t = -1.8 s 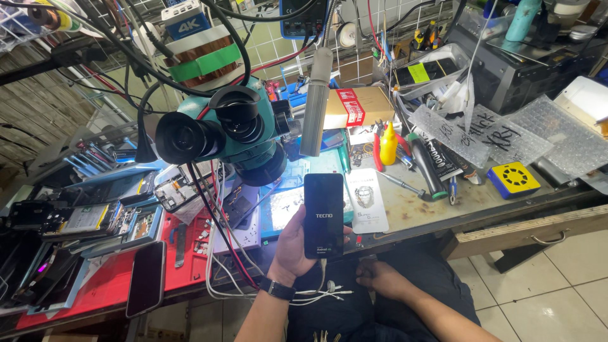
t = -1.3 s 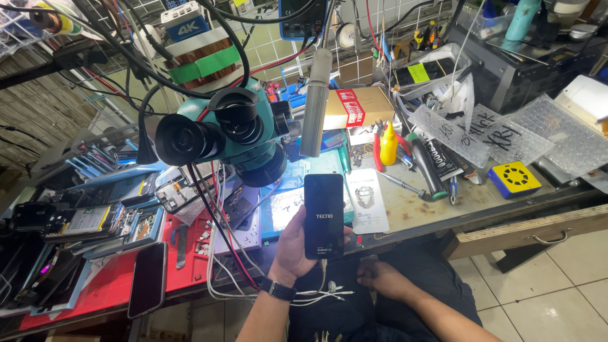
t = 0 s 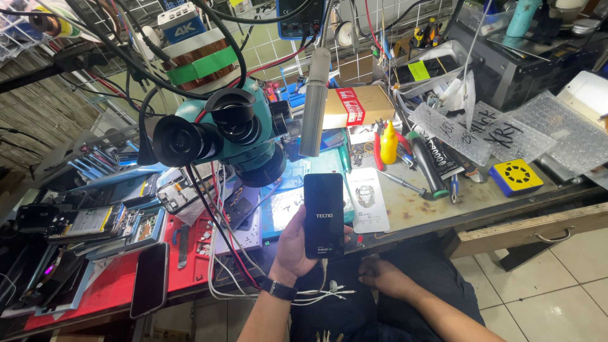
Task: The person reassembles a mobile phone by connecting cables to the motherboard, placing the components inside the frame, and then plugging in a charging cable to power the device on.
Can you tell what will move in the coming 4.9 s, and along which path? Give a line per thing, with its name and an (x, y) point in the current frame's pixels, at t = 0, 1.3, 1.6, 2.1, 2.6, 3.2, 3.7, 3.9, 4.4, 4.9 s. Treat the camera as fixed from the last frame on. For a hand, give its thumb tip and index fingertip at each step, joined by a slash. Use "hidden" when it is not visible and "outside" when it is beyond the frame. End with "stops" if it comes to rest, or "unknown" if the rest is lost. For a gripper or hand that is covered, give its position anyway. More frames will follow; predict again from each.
small thin metal tool: hidden hidden hidden hidden hidden (395, 96) (464, 81) hidden hidden hidden
right hand: (360, 280)/(363, 276) (382, 228)/(380, 223) (358, 173)/(358, 167) (356, 154)/(357, 155) (352, 149)/(353, 150) (406, 95)/(404, 94) (456, 79)/(448, 76) (446, 101)/(442, 103) (364, 298)/(371, 298) (360, 306)/(368, 304)

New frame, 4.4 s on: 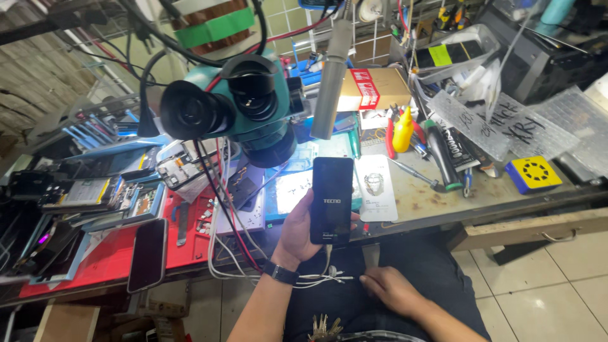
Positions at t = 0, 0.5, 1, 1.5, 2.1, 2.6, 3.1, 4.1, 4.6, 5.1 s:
narrow bubble wrap sleeve: (466, 123) (466, 123) (466, 123) (466, 123) (467, 88) (568, 111) (537, 132) (590, 119) (578, 124) (571, 120)
bubble wrap sleeve marked XRY: (530, 126) (530, 126) (530, 126) (530, 126) (530, 126) (530, 126) (530, 126) (597, 104) (591, 113) (581, 110)
wide bubble wrap sleeve: (581, 124) (581, 124) (581, 124) (581, 124) (581, 124) (581, 124) (581, 124) (606, 96) (604, 104) (595, 101)
right hand: (363, 281)/(370, 281) (358, 289)/(366, 288) (358, 289)/(365, 287) (449, 202)/(460, 204) (498, 98)/(506, 100) outside (570, 138)/outside (606, 130)/outside (595, 144)/outside (596, 134)/(607, 125)

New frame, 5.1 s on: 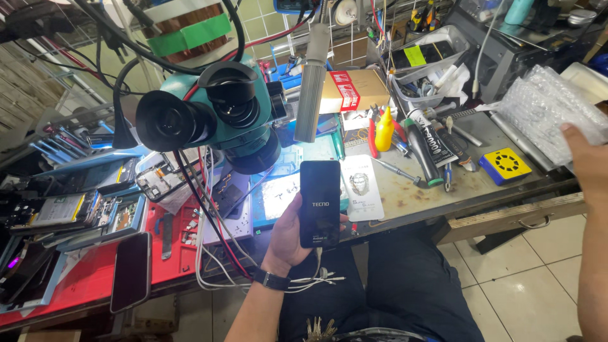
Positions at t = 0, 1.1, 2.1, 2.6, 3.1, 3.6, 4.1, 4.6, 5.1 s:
narrow bubble wrap sleeve: (541, 116) (544, 129) (547, 111) stops
silver pen-shaped rotary tool: (522, 142) hidden (521, 137) (518, 131) (519, 131) (503, 120) (487, 115) (478, 122) (478, 122)
right hand: (565, 128)/(574, 119) (544, 167)/(578, 148) (539, 154)/(552, 152) (529, 141)/(535, 136) (535, 152)/(541, 142) (514, 145)/(529, 138) (493, 133)/(515, 130) (507, 135)/(525, 131) (499, 143)/(507, 138)

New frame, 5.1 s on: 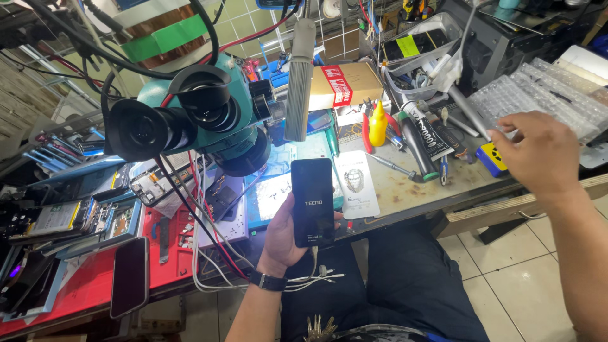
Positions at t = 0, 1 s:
right hand: (494, 134)/(501, 128) (359, 289)/(359, 282)

